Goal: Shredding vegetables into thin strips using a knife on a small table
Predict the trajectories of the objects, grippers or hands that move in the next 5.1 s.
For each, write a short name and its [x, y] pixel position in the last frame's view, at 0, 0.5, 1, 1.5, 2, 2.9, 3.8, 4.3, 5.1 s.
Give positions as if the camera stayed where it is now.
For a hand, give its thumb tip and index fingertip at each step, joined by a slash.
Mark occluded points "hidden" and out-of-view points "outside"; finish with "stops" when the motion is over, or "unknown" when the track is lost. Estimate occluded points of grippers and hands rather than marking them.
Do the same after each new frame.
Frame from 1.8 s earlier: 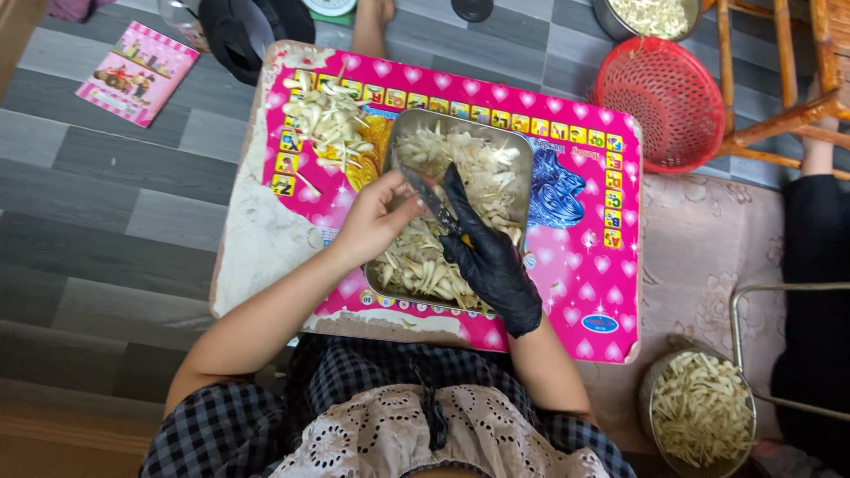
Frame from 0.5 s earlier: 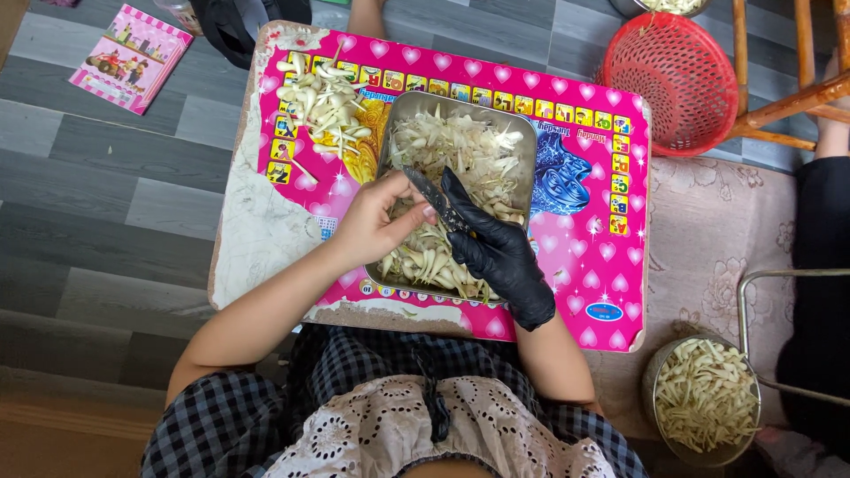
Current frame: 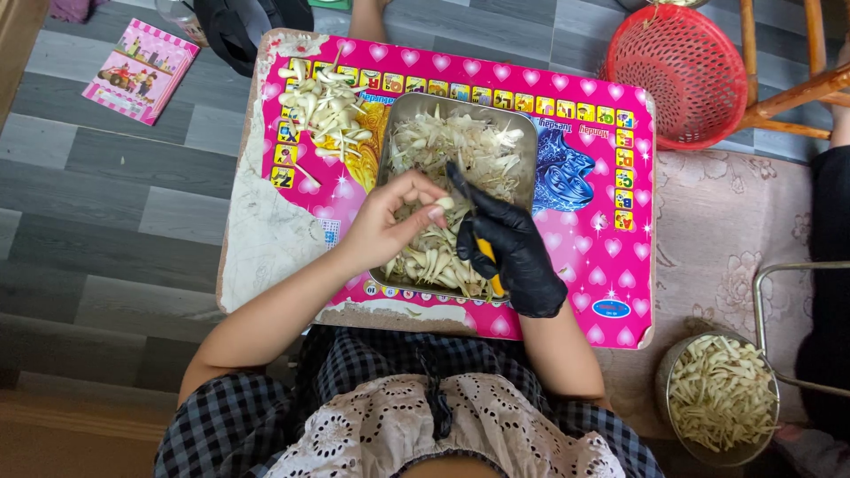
yellow-handled knife: [475, 226] [453, 219] [455, 219] [459, 217] [451, 221] [474, 219] [457, 226] [452, 231] [476, 189]
small white scallion bulb: [442, 204] [423, 196] [426, 196] [427, 189] [424, 198] [434, 200] [427, 196] [422, 205] [385, 148]
left hand: [440, 212]/[448, 202] [426, 196]/[432, 194] [428, 198]/[436, 196] [426, 196]/[432, 191] [426, 198]/[428, 201] [432, 205]/[442, 198] [425, 198]/[418, 188] [430, 210]/[436, 203] [390, 155]/[380, 146]
right hand: [468, 221]/[457, 184] [446, 235]/[450, 180] [452, 228]/[445, 189] [459, 225]/[453, 177] [444, 225]/[437, 175] [470, 218]/[458, 171] [452, 237]/[442, 189] [446, 241]/[441, 200] [468, 196]/[488, 150]

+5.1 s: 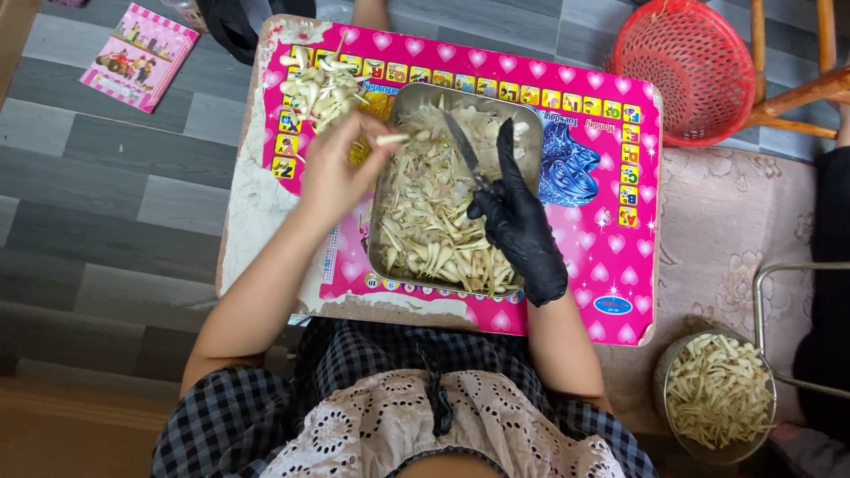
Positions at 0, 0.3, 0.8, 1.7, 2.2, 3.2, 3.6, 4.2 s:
yellow-handled knife: [483, 183] [488, 181] [502, 186] [509, 177] [510, 176] [474, 215] stops
small white scallion bulb: [392, 139] [327, 89] hidden hidden hidden hidden hidden hidden
small white scallion bulb: hidden hidden hidden hidden [479, 222] [430, 185] stops
left hand: [396, 147]/[387, 137] [330, 92]/[321, 88] [365, 113]/[379, 118] [479, 237]/[479, 229] [467, 217]/[469, 218] [443, 189]/[453, 185] stops
right hand: [475, 190]/[497, 143] [483, 192]/[505, 133] [499, 188]/[498, 142] [508, 188]/[498, 161] [510, 190]/[501, 159] [466, 224]/[456, 176] stops

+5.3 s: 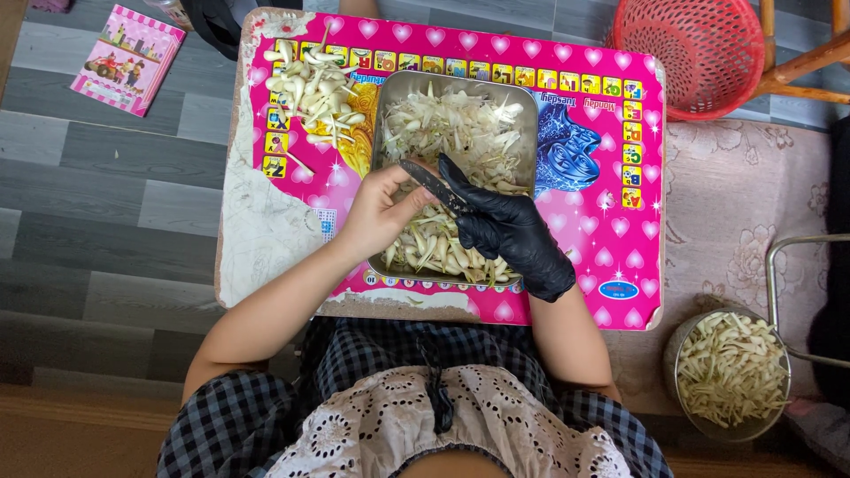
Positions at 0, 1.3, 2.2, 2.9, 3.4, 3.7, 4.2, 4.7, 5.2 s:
yellow-handled knife: [464, 208] [456, 199] [448, 211] [479, 190] [475, 191] [447, 211] [486, 190] [478, 190] [487, 198]
small white scallion bulb: [417, 185] [407, 163] [423, 188] [413, 175] [402, 164] [402, 160] [445, 197] [429, 184] [443, 209]
left hand: [433, 188]/[442, 188] [422, 174]/[420, 160] [429, 195]/[430, 196] [408, 162]/[438, 138] [390, 154]/[409, 129] [404, 157]/[417, 154] [442, 201]/[450, 185] [434, 194]/[435, 170] [452, 212]/[453, 195]
right hand: [450, 220]/[445, 178] [453, 217]/[443, 165] [450, 222]/[440, 179] [476, 190]/[477, 134] [473, 195]/[470, 140] [448, 227]/[438, 175] [455, 207]/[457, 195] [468, 202]/[457, 177] [454, 210]/[460, 193]

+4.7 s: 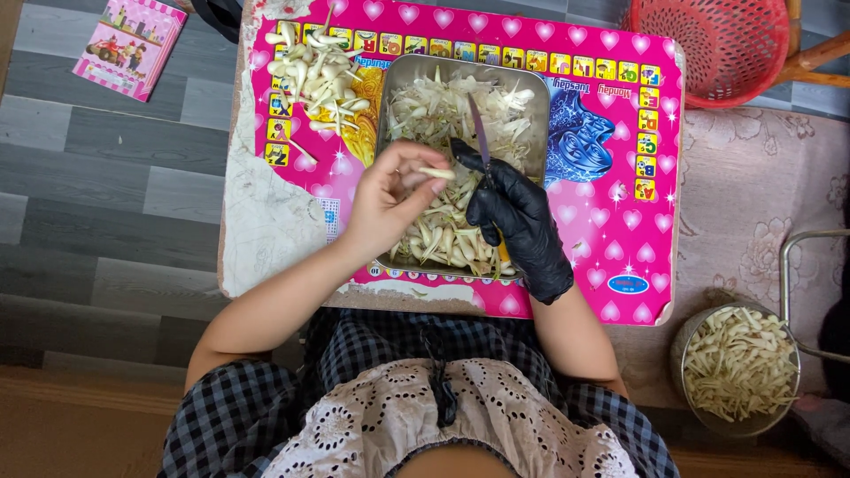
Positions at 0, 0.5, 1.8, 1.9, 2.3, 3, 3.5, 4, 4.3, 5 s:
yellow-handled knife: [487, 179] [496, 188] [455, 195] [455, 194] [451, 196] [459, 202] [476, 197] [513, 163] [519, 168] [502, 182]
small white scallion bulb: [437, 173] [451, 198] [430, 173] [431, 170] [429, 159] [433, 160] [412, 149] hidden hidden hidden
left hand: [442, 183]/[443, 158] [460, 202]/[462, 184] [433, 178]/[427, 137] [433, 177]/[426, 136] [420, 176]/[404, 124] [433, 171]/[416, 123] [415, 157]/[402, 120] [287, 60]/[292, 41] [314, 69]/[302, 40] [367, 102]/[373, 87]
right hand: [477, 191]/[466, 165] [461, 199]/[469, 182] [448, 210]/[443, 164] [447, 209]/[442, 161] [444, 211]/[441, 165] [461, 212]/[447, 171] [477, 197]/[460, 155] [514, 166]/[516, 113] [518, 162]/[527, 115] [486, 176]/[487, 132]

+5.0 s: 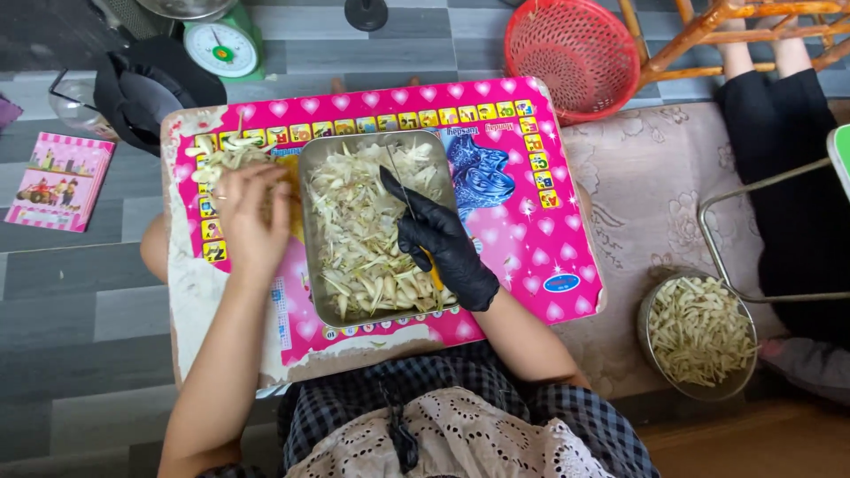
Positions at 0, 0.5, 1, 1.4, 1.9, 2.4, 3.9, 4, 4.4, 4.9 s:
yellow-handled knife: [414, 223] [431, 221] [426, 196] [417, 199] [398, 234] [377, 252] stops
small white scallion bulb: hidden hidden hidden [373, 245] [351, 223] [348, 230] hidden hidden hidden hidden
left hand: [285, 186]/[286, 173] [375, 243]/[383, 226] [384, 265]/[388, 252] [383, 256]/[379, 249] [361, 231]/[371, 215] [357, 237]/[353, 241] [344, 224]/[352, 229] stops
right hand: [398, 222]/[390, 185] [413, 207]/[398, 181] [413, 202]/[401, 178] [414, 200]/[385, 177] [398, 241]/[380, 209] [380, 264]/[356, 221] [384, 256]/[367, 214] stops

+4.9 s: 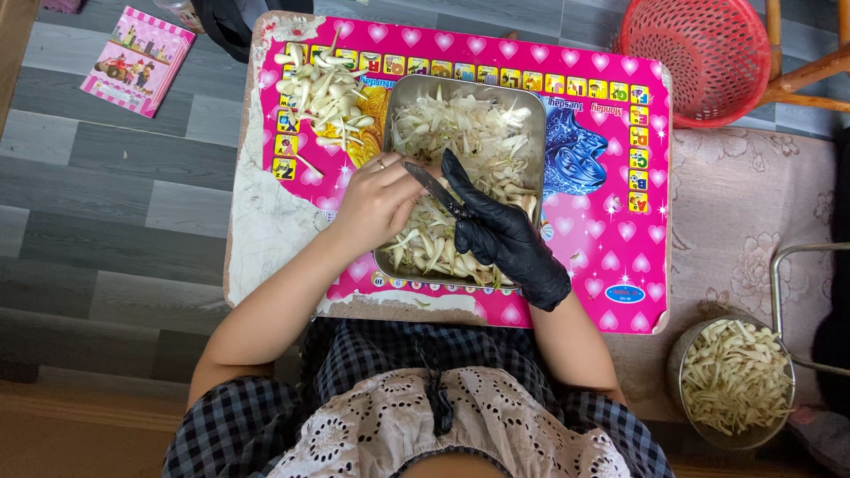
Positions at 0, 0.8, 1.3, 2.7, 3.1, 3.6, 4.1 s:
yellow-handled knife: [461, 215] [461, 216] [482, 191] [462, 209] [460, 213] [491, 200] [493, 206]
small white scallion bulb: hidden [434, 187] [443, 176] [437, 182] [429, 185] [456, 212] [444, 173]
left hand: [425, 183]/[430, 191] [438, 196]/[440, 198] [436, 184]/[449, 163] [442, 194]/[440, 176] [436, 189]/[441, 179] [457, 220]/[471, 213] [437, 192]/[443, 163]
right hand: [456, 226]/[451, 177] [459, 222]/[431, 207] [481, 190]/[479, 145] [461, 218]/[450, 171] [456, 220]/[446, 179] [483, 196]/[484, 162] [472, 204]/[467, 155]

